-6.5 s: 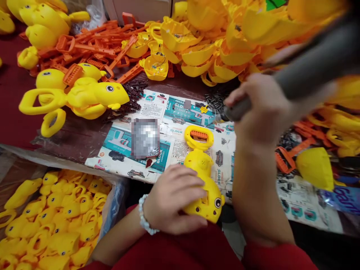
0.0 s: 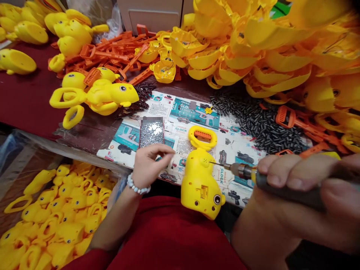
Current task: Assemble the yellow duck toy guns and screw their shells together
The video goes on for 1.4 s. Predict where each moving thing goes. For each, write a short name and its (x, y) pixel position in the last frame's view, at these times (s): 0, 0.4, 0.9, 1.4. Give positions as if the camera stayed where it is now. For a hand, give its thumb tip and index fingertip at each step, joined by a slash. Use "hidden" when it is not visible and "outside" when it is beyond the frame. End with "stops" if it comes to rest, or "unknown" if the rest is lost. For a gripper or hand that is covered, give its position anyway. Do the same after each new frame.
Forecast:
gray electric screwdriver: hidden (283, 200) (277, 202) (274, 119)
left hand: (171, 152)/(172, 154) (191, 174)/(185, 168) (191, 174)/(187, 171) (208, 211)/(215, 205)

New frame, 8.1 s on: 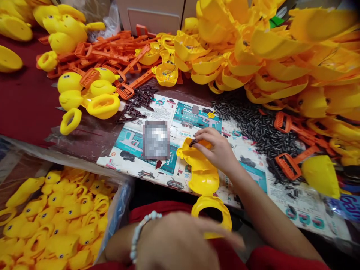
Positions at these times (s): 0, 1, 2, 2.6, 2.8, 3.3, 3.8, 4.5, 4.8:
yellow duck shell half with inner ribs: (204, 181) (196, 176) (194, 181) (196, 180) (194, 180) (201, 187) (209, 192) (198, 183) (196, 183)
small dark plastic pin: hidden hidden (199, 146) (199, 145) (196, 144) (204, 146) stops
right hand: (196, 143)/(195, 145) (160, 125)/(160, 124) (205, 145)/(203, 147) (201, 145)/(200, 148) (199, 145)/(198, 148) (214, 146)/(210, 136) (221, 168)/(213, 143) (204, 200)/(203, 174) (207, 193)/(199, 171)

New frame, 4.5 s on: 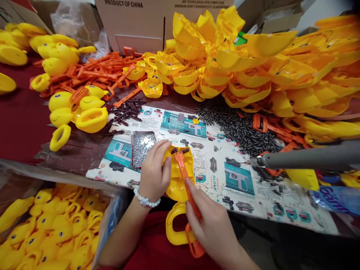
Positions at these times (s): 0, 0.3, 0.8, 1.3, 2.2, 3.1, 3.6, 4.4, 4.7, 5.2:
yellow duck shell half with inner ribs: (180, 187) (182, 189) (187, 187) (186, 189) (197, 182) (195, 197) (195, 198) (202, 200) (202, 206) (199, 195)
orange plunger rod with handle: (190, 197) (191, 198) (191, 191) (200, 198) (202, 184) (197, 207) (197, 209) (207, 205) (210, 214) (197, 200)
left hand: (171, 160)/(175, 149) (171, 158)/(179, 145) (172, 160)/(178, 147) (172, 161)/(180, 148) (189, 156)/(184, 145) (190, 167)/(189, 157) (187, 161)/(190, 157) (187, 164)/(187, 158) (182, 175)/(189, 162) (181, 179)/(184, 169)
right hand: (189, 204)/(185, 178) (192, 197)/(185, 176) (194, 193)/(185, 175) (196, 194)/(188, 174) (205, 191)/(199, 184) (217, 134)/(215, 134) (224, 131)/(215, 128) (197, 179)/(196, 181) (193, 178)/(189, 175) (188, 175)/(185, 174)

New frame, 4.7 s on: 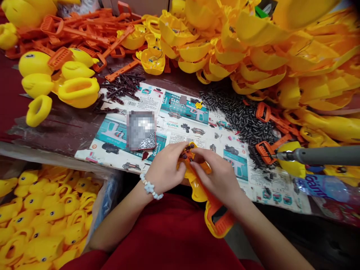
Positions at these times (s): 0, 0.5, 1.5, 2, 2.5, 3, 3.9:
yellow duck shell half with inner ribs: (201, 189) (200, 179) (182, 157) (180, 159) (180, 166) (190, 152) (188, 151)
orange plunger rod with handle: (209, 197) (197, 184) (177, 163) (174, 163) (176, 166) (192, 157) (188, 160)
yellow duck shell half with painted eye: hidden hidden outside (298, 86) (236, 143) (209, 167) (208, 165)
small dark plastic pin: hidden hidden (214, 124) (213, 139) (214, 138) stops
small dark plastic pin: hidden hidden (224, 132) (220, 149) (217, 146) (213, 143) (210, 141)
left hand: (182, 159)/(190, 145) (181, 163)/(186, 152) (165, 177)/(162, 165) (154, 165)/(154, 164) (159, 171)/(157, 162) (155, 179)/(164, 166) (162, 183)/(174, 176)
right hand: (194, 162)/(191, 158) (189, 158)/(186, 158) (284, 20)/outside outside unknown

